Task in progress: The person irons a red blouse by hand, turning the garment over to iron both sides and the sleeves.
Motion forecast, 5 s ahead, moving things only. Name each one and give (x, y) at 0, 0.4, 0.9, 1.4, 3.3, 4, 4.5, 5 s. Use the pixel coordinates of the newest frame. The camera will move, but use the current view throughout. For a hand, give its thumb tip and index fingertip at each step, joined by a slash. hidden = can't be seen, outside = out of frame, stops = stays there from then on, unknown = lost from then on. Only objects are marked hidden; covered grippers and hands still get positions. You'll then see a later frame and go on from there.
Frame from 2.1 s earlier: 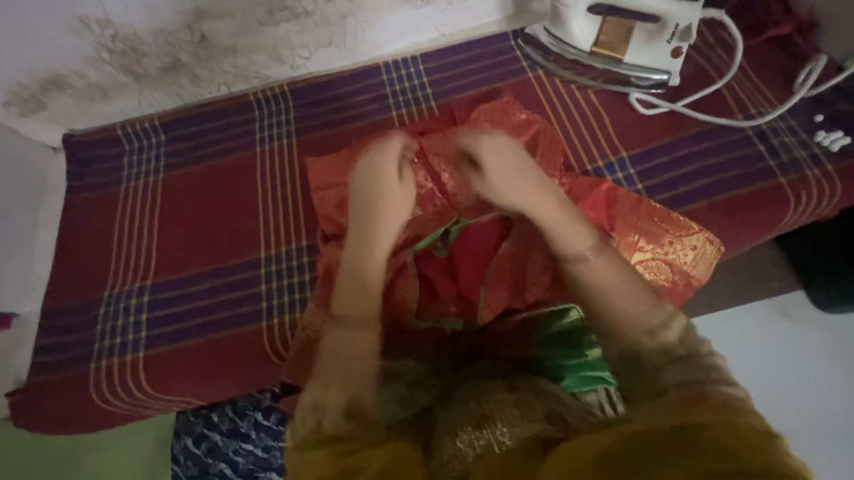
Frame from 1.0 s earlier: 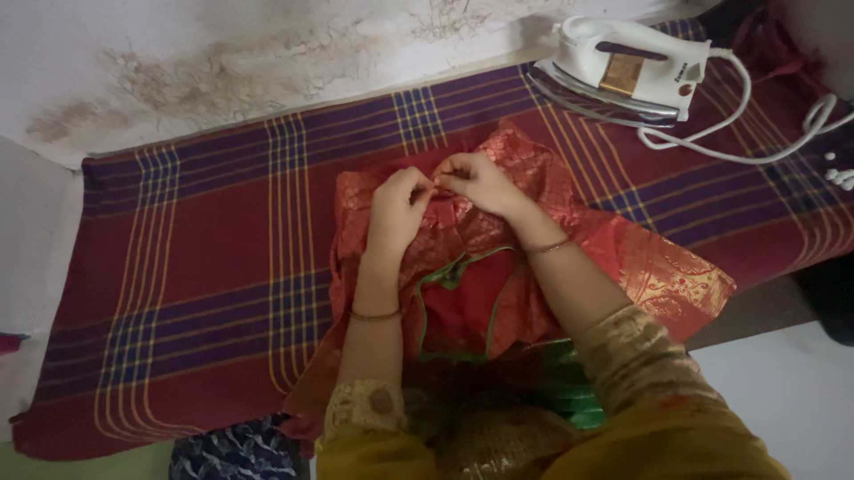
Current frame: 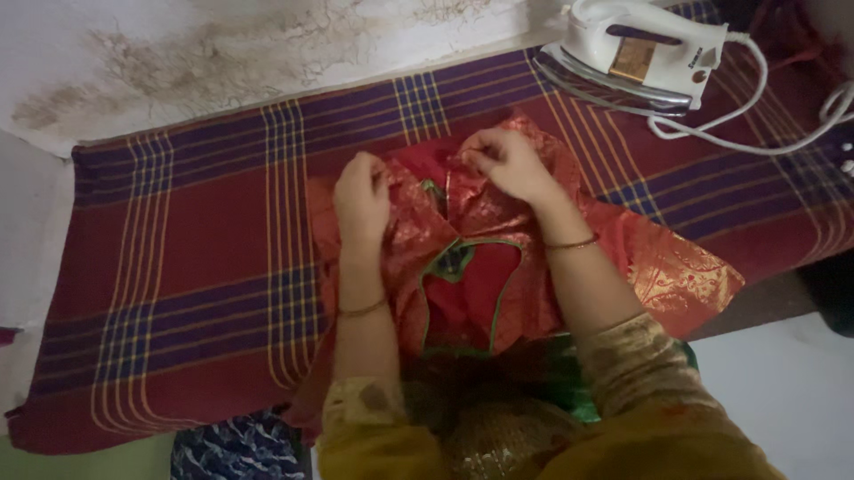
red and gold blouse: (460, 237) (461, 237) (456, 238) (459, 238) (465, 253) (225, 55) (420, 198) (425, 217)
left hand: (393, 172)/(388, 168) (428, 184)/(427, 178) (434, 185)/(434, 178) (429, 180)/(423, 175) (290, 192)/(298, 178) (143, 123)/(100, 31) (352, 338)/(306, 288) (379, 373)/(337, 336)
right hand: (466, 161)/(460, 159) (453, 162)/(453, 164) (450, 170)/(443, 169) (447, 176)/(440, 174) (530, 150)/(527, 132) unknown

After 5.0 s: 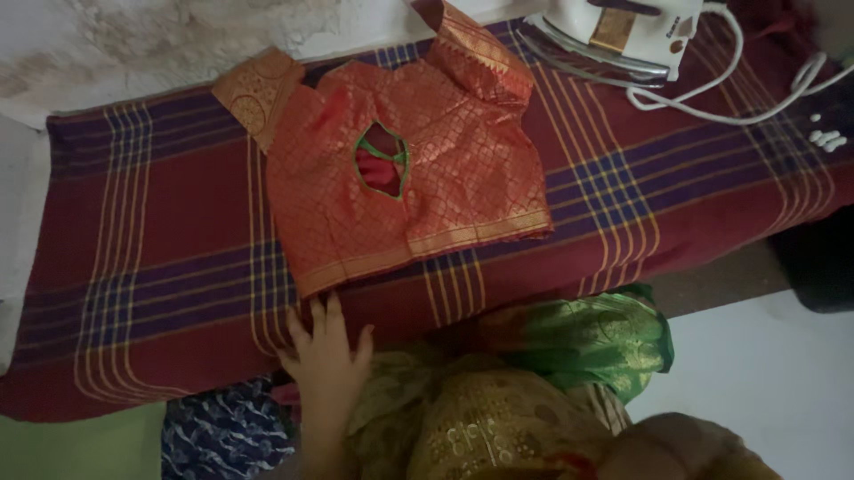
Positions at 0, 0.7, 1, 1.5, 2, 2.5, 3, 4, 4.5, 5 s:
red and gold blouse: (407, 163) (407, 163) (407, 163) (409, 164) (397, 156) (424, 159) (432, 176) (436, 190) (427, 188) (432, 195)
left hand: (371, 327)/(331, 292) (384, 340)/(339, 296) (384, 336)/(338, 290) (341, 289)/(303, 280) (344, 266)/(336, 254) (343, 259)/(343, 253) (351, 296)/(349, 275) (327, 323)/(327, 289) (377, 309)/(372, 291) (283, 205)/(282, 199)
right hand: (529, 307)/(514, 284) (521, 303)/(509, 280) (524, 294)/(513, 270) (486, 249)/(482, 221) (504, 189)/(504, 170) (590, 186)/(584, 169) (559, 248)/(547, 222) (574, 266)/(570, 251) (531, 277)/(531, 252) (528, 167)/(526, 135)

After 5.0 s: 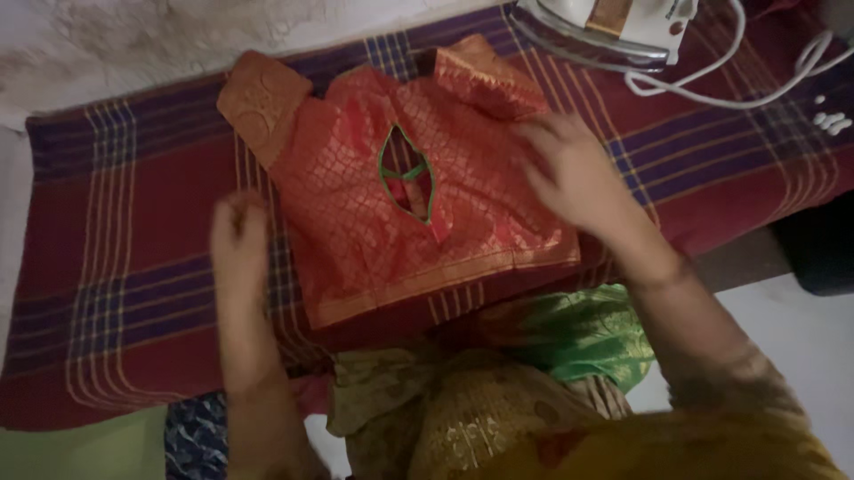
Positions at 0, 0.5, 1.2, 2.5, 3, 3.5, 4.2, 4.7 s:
red and gold blouse: (424, 193) (423, 186) (371, 154) (405, 219) (411, 133) (335, 32) (382, 151) (418, 203)
left hand: (268, 209)/(267, 202) (224, 157)/(225, 153) (300, 233)/(257, 187) (247, 168)/(259, 135) (145, 142)/(152, 131) (1, 194)/(19, 188) (356, 237)/(330, 202) (332, 145)/(337, 121)
right hand: (524, 161)/(521, 128) (525, 68)/(529, 33) (484, 140)/(483, 91) (486, 122)/(457, 99) unknown

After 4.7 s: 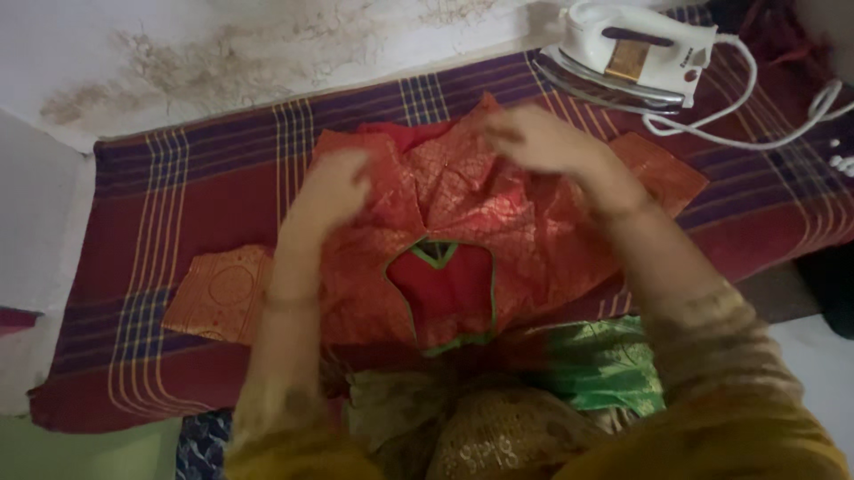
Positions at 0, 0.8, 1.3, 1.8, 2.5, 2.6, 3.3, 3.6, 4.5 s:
red and gold blouse: (440, 233) (448, 226) (456, 215) (444, 197) (452, 202) (452, 200) (454, 200) (454, 208) (443, 215)
left hand: (365, 177)/(370, 156) (372, 146)/(369, 120) (437, 205)/(433, 196) (450, 215)/(452, 208) (464, 190)/(483, 176) (461, 187)/(482, 171) (478, 177)/(487, 161) (465, 266)/(477, 245) (240, 320)/(170, 336)
right hand: (489, 144)/(477, 142) (499, 106)/(503, 102) (534, 105)/(544, 94) (630, 211)/(649, 205) (503, 271)/(509, 225) (506, 273)/(508, 227) (513, 272)/(503, 232) (521, 264)/(508, 233) (461, 271)/(446, 248)

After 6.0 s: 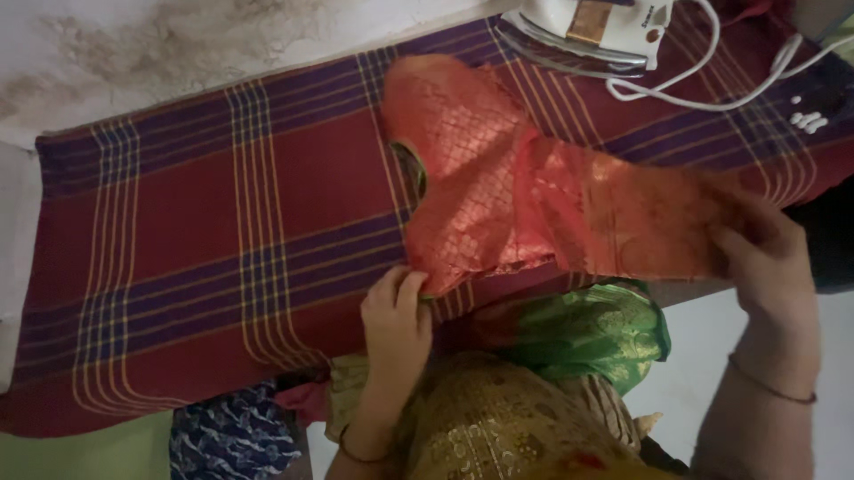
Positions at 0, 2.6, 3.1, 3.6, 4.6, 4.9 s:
red and gold blouse: (514, 193) (374, 20) (394, 171) (401, 189) (404, 173) (389, 161)
left hand: (424, 306)/(422, 274) (11, 45)/outside (272, 289)/(279, 281) (297, 239)/(265, 226) (286, 239)/(265, 223) (330, 239)/(302, 213)

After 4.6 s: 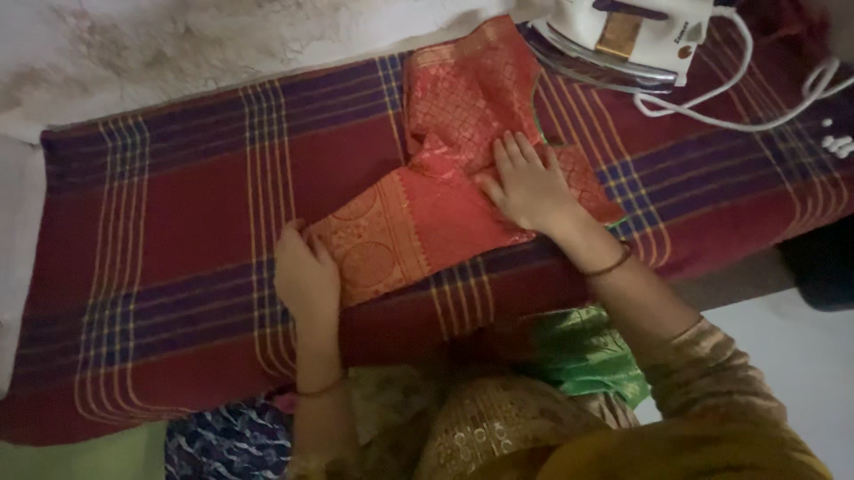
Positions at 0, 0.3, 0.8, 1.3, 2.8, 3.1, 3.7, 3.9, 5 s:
white electric iron: (619, 37) (619, 37) (611, 61) (537, 169) (478, 230) (453, 212) (408, 217) (406, 241) (564, 228)
left hand: (313, 237)/(293, 220) (358, 239)/(331, 212) (362, 242)/(333, 214) (351, 242)/(331, 216) (313, 249)/(303, 241) (314, 256)/(304, 252) (301, 246)/(289, 245) (302, 248)/(286, 244) (308, 256)/(309, 225)
right hand: (482, 172)/(497, 133) (573, 43)/outside (614, 60)/(638, 36) (532, 149)/(542, 125) (479, 177)/(494, 162) (467, 158)/(485, 143) (410, 176)/(421, 160) (407, 202)/(413, 185) (549, 153)/(582, 148)

